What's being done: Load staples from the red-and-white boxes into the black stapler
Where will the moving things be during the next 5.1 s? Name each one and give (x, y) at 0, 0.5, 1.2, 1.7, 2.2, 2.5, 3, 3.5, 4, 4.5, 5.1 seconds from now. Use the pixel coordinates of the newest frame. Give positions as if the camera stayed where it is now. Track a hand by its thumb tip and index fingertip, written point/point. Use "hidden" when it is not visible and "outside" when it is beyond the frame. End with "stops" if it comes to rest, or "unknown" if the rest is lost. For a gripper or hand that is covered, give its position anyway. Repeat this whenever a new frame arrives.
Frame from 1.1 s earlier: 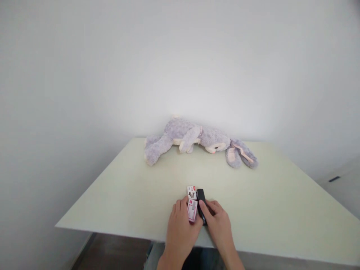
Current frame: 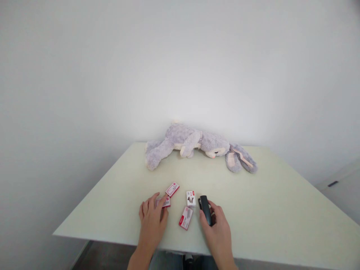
red-and-white staple box with red logo: (186, 218) (189, 210) (195, 223) (199, 223) (199, 223) (203, 221) (193, 222) (193, 222) (202, 223) (198, 222) (183, 223)
left hand: (164, 209)/(167, 197) (188, 217)/(189, 200) (193, 234)/(196, 211) (191, 231)/(195, 218) (194, 234)/(195, 219) (191, 232)/(193, 217) (192, 231)/(194, 217) (189, 232)/(192, 219) (194, 233)/(195, 217) (201, 230)/(197, 212) (182, 230)/(184, 218)
right hand: (204, 212)/(207, 203) (211, 216)/(211, 206) (217, 195)/(211, 193) (212, 226)/(209, 226) (205, 221)/(205, 228) (213, 220)/(215, 219) (192, 209)/(190, 210) (201, 227)/(197, 226) (216, 226)/(212, 224) (219, 204)/(216, 202) (212, 212)/(211, 209)

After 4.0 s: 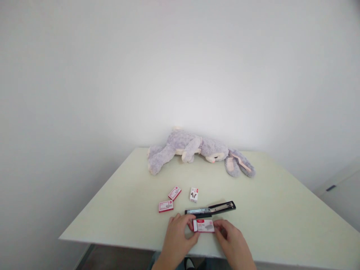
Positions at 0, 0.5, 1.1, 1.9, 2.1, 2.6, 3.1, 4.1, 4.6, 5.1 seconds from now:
black stapler: (210, 210) (207, 207) (208, 210) (215, 209) (214, 201) (192, 207) (153, 202) stops
red-and-white staple box with red logo: (204, 226) (200, 224) (186, 226) (185, 212) (193, 209) (185, 209) (171, 208) (142, 206) stops
red-and-white staple box: (166, 206) (166, 206) (166, 206) hidden hidden hidden hidden (134, 207) stops
red-and-white staple box: (175, 194) (175, 194) (175, 194) (181, 193) (186, 192) (178, 194) (144, 191) (139, 193) stops
small white box with picture: (194, 194) (194, 194) (194, 194) (194, 194) (195, 194) (186, 194) (149, 192) (146, 193) stops
left hand: (196, 234)/(197, 219) (203, 232)/(199, 214) (185, 232)/(187, 221) (186, 215)/(184, 196) (196, 209)/(191, 191) (185, 209)/(185, 194) (144, 203)/(148, 191) (139, 208)/(135, 195) (191, 215)/(188, 198) (192, 215)/(189, 199)
right hand: (217, 228)/(213, 226) (220, 206)/(217, 204) (213, 215)/(212, 211) (219, 214)/(220, 212) (217, 205)/(218, 205) (192, 208)/(192, 210) (153, 220)/(155, 212) (213, 214)/(213, 198) stops

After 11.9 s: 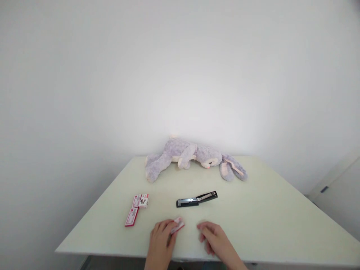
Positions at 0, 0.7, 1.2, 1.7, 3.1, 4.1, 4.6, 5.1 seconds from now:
red-and-white staple box with red logo: (177, 226) (196, 218) (196, 219) (202, 221) (193, 219) (190, 219) stops
left hand: (175, 233)/(180, 226) (190, 226)/(191, 209) (190, 226)/(191, 210) (194, 218)/(198, 216) (193, 226)/(194, 220) (182, 210)/(182, 203) stops
right hand: (200, 224)/(199, 228) (204, 215)/(203, 213) (205, 216)/(202, 216) (211, 227)/(205, 222) (201, 225)/(196, 208) (197, 221)/(192, 219) (197, 224)/(195, 224) (197, 221)/(195, 223)

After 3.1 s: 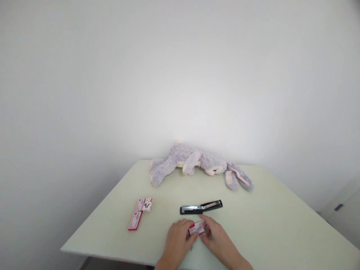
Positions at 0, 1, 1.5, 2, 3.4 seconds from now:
red-and-white staple box with red logo: (197, 228) (194, 228) (194, 230) (193, 228) (191, 232)
left hand: (197, 235)/(197, 229) (185, 218)/(185, 211) (185, 218)/(185, 211) (185, 218)/(185, 210) (187, 221)/(186, 212)
right hand: (204, 236)/(199, 217) (200, 231)/(196, 228) (201, 234)/(198, 234) stops

